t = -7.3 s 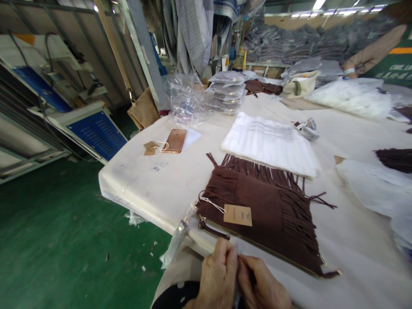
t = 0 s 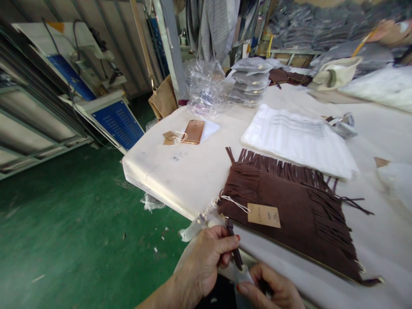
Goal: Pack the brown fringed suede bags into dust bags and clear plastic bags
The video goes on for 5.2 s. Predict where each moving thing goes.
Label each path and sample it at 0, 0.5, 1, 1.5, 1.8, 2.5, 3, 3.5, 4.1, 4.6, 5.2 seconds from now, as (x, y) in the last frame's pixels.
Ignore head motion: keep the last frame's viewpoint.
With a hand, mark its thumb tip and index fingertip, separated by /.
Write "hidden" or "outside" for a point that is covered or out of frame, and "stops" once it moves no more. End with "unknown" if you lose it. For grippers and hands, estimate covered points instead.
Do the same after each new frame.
small clear plastic sleeve: hidden (242, 280) (237, 274) (229, 256) (219, 250) (221, 240) (219, 233) (218, 242) (220, 242) (222, 234) (225, 230)
left hand: (241, 239)/(231, 245) (239, 241)/(233, 244) (228, 247)/(233, 253) (224, 232)/(227, 243) (215, 228)/(219, 236) (217, 225)/(218, 224) (224, 231)/(225, 225) (229, 217)/(226, 220) (231, 219)/(226, 220) (220, 213)/(226, 218) (219, 210)/(220, 211)

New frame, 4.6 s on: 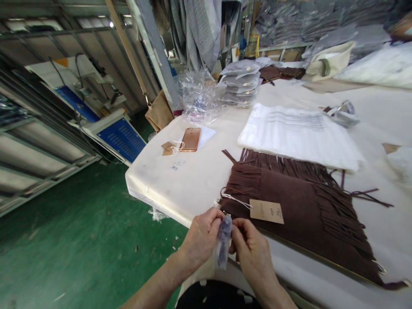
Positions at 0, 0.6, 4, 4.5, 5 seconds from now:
small clear plastic sleeve: (223, 241) (225, 237) hidden (227, 224) (228, 231)
left hand: (220, 220)/(226, 224) (218, 216)/(220, 218) unknown
right hand: (231, 223)/(228, 229) (230, 215)/(226, 224) unknown

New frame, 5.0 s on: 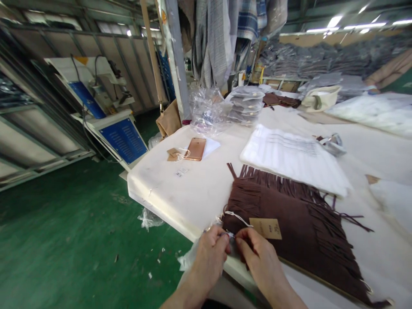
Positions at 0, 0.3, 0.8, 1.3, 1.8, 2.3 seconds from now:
small clear plastic sleeve: (230, 244) (223, 253) (221, 252) (220, 250) (223, 257) (231, 245)
right hand: (237, 237)/(236, 245) (240, 243)/(237, 233) (236, 237)/(234, 229) (236, 236)/(236, 229) (241, 241)/(238, 230) (240, 243)/(239, 233)

